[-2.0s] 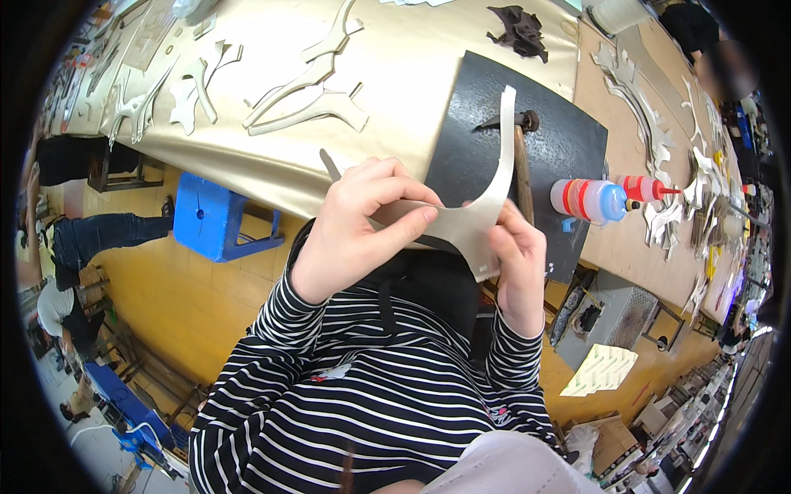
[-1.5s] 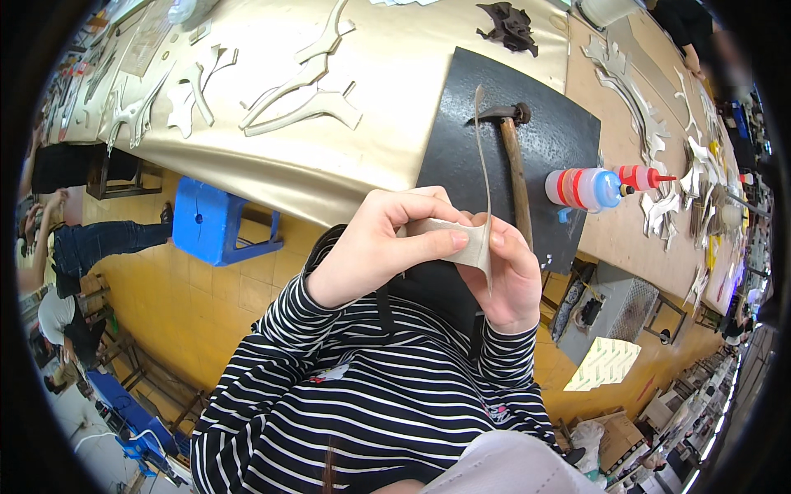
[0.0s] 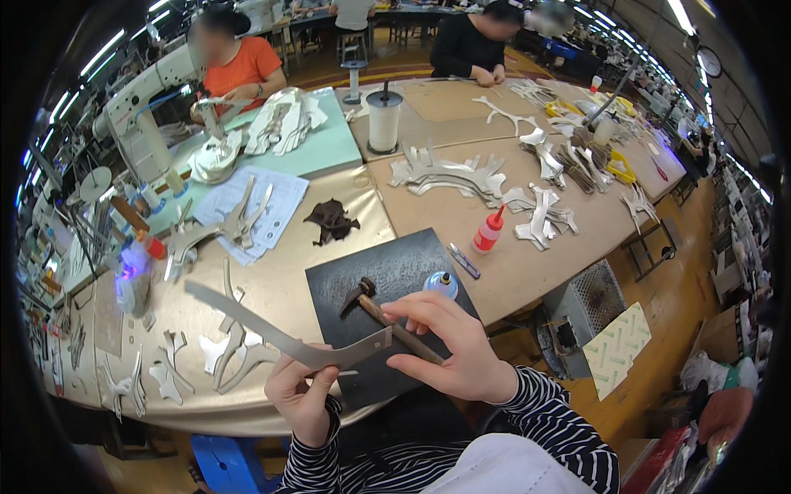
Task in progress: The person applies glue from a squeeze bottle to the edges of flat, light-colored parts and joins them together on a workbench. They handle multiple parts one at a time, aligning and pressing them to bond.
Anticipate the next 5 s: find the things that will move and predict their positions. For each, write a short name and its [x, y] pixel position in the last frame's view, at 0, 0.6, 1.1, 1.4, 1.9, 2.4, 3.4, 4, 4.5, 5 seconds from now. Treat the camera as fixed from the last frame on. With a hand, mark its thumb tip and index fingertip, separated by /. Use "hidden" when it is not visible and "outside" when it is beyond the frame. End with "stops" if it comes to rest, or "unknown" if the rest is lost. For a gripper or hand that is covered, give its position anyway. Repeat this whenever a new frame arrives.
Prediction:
long branched beige leather assembly: [315, 356] [465, 126] [473, 141] [466, 130] [452, 114] [452, 114] hidden hidden hidden hidden
left hand: [341, 366]/[334, 363] [323, 344]/[318, 324] [355, 368]/[347, 354] [355, 373]/[348, 359] [356, 374]/[346, 361] [354, 367]/[348, 353] [360, 357]/[354, 344] [364, 358]/[358, 344] [366, 357]/[359, 344] [355, 356]/[345, 343]
right hand: [395, 360]/[386, 314] [496, 126]/[490, 124] [493, 140]/[483, 134] [486, 122]/[479, 118] [488, 84]/[492, 98] [541, 106]/[538, 103] [466, 324]/[464, 310] [467, 288]/[463, 275] [468, 280]/[462, 267] [511, 273]/[498, 258]

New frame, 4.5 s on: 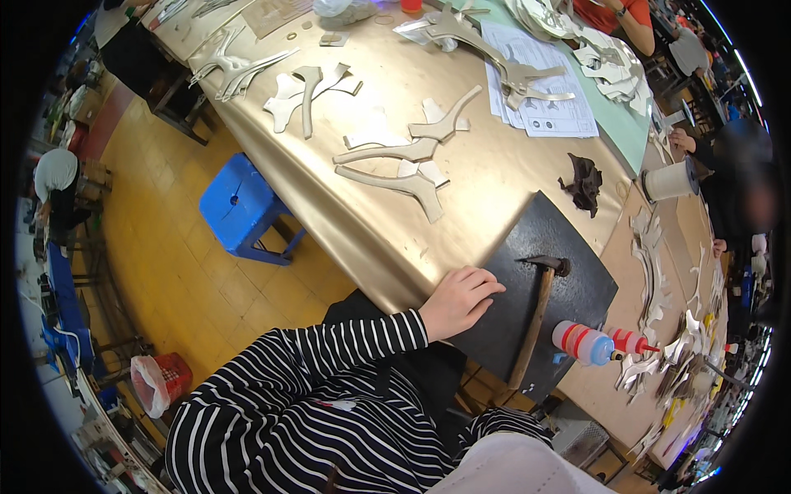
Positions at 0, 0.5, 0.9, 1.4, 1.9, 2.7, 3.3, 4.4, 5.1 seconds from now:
glue squeeze bottle with blue cap: [582, 342] [582, 342] [582, 342] [583, 339] [593, 409] [590, 446] [583, 441] stops
curved Y-shaped beige leather piece: [410, 185] [410, 185] [406, 182] [476, 282] [448, 264] [556, 359] [565, 355] stops
left hand: [489, 301]/[500, 290] [488, 294]/[497, 277] [396, 190]/[389, 168] [460, 281]/[482, 272] [445, 275]/[439, 225] [539, 370]/[546, 352] [545, 370]/[556, 354] stops
right hand: [624, 379]/[628, 364] [638, 410]/[643, 391] [592, 418]/[575, 393] [591, 345]/[581, 323] [554, 394]/[627, 396] [553, 489]/[606, 436] [532, 468]/[601, 427] [505, 464]/[598, 432] [518, 474]/[596, 435]

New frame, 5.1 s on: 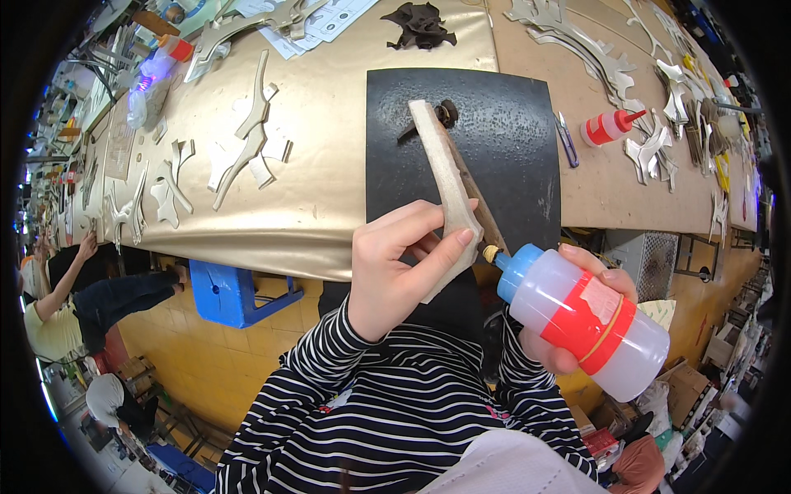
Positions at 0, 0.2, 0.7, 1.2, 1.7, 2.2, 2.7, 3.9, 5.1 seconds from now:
glue squeeze bottle with blue cap: [580, 316] [582, 313] [581, 316] [573, 321] [572, 324] [570, 320] [606, 267] [604, 198] [604, 198]
curved Y-shaped beige leather piece: [456, 207] [457, 209] [447, 213] [444, 213] [439, 212] [441, 214] [439, 219] [435, 196] [430, 196]
left hand: [468, 235]/[470, 211] [467, 237]/[469, 213] [457, 231]/[457, 199] [452, 226]/[452, 195] [448, 221]/[448, 189] [451, 226]/[450, 192] [444, 230]/[450, 196] [458, 218]/[441, 185] [446, 226]/[440, 207]
right hand: [531, 384]/[612, 280] [544, 384]/[619, 277] [519, 389]/[613, 291] [511, 389]/[604, 297] [532, 397]/[607, 301] [505, 384]/[601, 293] [637, 306]/[637, 224] [562, 231]/[458, 194] [578, 259]/[523, 176]

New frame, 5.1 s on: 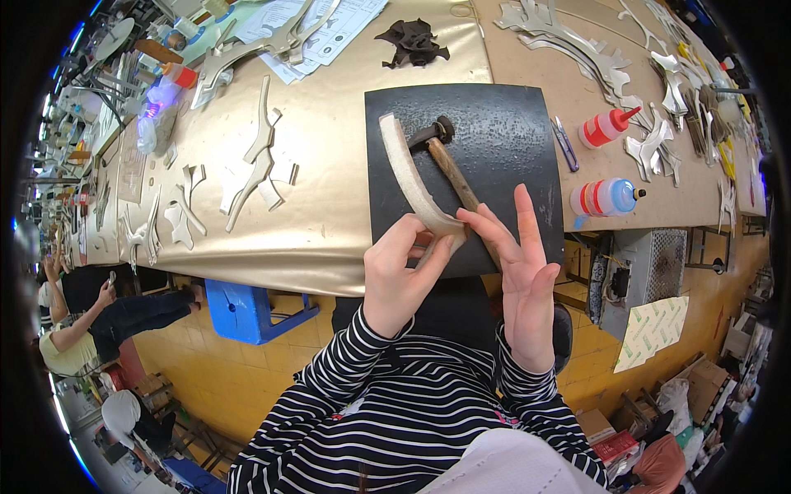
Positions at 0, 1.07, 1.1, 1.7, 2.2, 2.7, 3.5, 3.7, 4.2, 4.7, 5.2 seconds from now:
curved Y-shaped beige leather piece: [428, 212] [313, 206] [310, 207] [351, 192] [380, 200] [240, 198] [178, 212] [186, 216] stops
left hand: [447, 239]/[439, 222] [314, 207]/[349, 155] [314, 210]/[346, 156] [356, 230]/[378, 166] [394, 231]/[378, 176] [263, 204]/[251, 181] [202, 213]/[176, 216] [188, 217]/[172, 214] [350, 180]/[348, 154] [426, 208]/[430, 203] [426, 208]/[429, 203]
right hand: [569, 265]/[517, 186] [554, 241]/[566, 215] [550, 242]/[565, 215] [485, 274]/[498, 204] [397, 315]/[414, 212] [403, 253]/[411, 209] [424, 271]/[432, 227] [414, 281]/[423, 237] [447, 366]/[424, 334] [643, 139]/[650, 151] [645, 140]/[647, 150]

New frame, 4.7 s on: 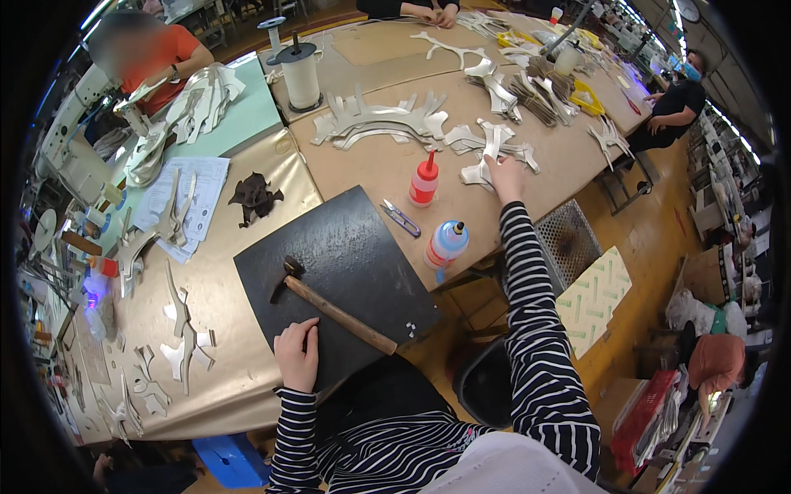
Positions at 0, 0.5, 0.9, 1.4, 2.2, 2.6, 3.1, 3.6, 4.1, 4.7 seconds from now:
glue squeeze bottle with blue cap: [446, 245] [446, 245] [446, 245] [446, 245] [446, 245] [457, 233] [401, 316] [375, 340] [381, 335] [457, 362]
curved Y-shaped beige leather piece: [491, 153] [498, 147] [571, 113] [280, 339] [297, 317] [262, 331] [326, 350] [308, 329] [271, 324] [326, 336]
wide forked beige leather piece: [488, 152] [496, 155] [563, 125] [261, 359] [269, 342] stops
left hand: [314, 328]/[316, 323] [314, 328]/[315, 324] [320, 325]/[321, 320] [262, 369]/[249, 360] [298, 341]/[281, 318] [257, 342]/[259, 317] [323, 361]/[330, 355] [257, 334]/[285, 312] [266, 325]/[272, 310] [337, 360]/[341, 347]
right hand: [486, 156]/[501, 161] [490, 155]/[499, 160] [563, 145]/[562, 132] [318, 339]/[298, 315] [453, 292]/[418, 264] [470, 233]/[438, 224] [424, 314]/[372, 301] [385, 341]/[337, 317] [363, 368]/[362, 301] [496, 422]/[486, 308]

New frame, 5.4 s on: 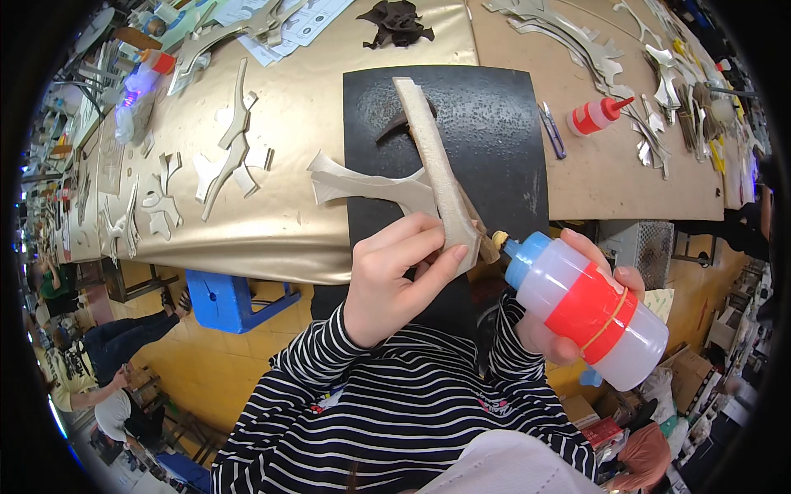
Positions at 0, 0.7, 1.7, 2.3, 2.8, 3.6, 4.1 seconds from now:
glue squeeze bottle with blue cap: [585, 306] [569, 302] [570, 309] [560, 308] [564, 301] [613, 272] hidden
curved Y-shaped beige leather piece: [447, 198] [441, 190] [424, 194] [424, 198] [428, 204] [318, 67] [321, 60]
wide forked beige leather piece: [386, 188] [386, 188] [386, 188] [386, 188] [386, 188] [386, 188] [382, 223]
left hand: [460, 249]/[444, 249] [446, 244]/[450, 225] [442, 231]/[446, 211] [437, 238]/[442, 218] [443, 239]/[446, 221] [327, 69]/[334, 59] [404, 167]/[402, 144]
right hand: [557, 372]/[631, 270] [534, 381]/[605, 271] [526, 393]/[606, 277] [513, 387]/[601, 277] [514, 383]/[610, 266] [629, 294]/[632, 237] [563, 184]/[558, 140]

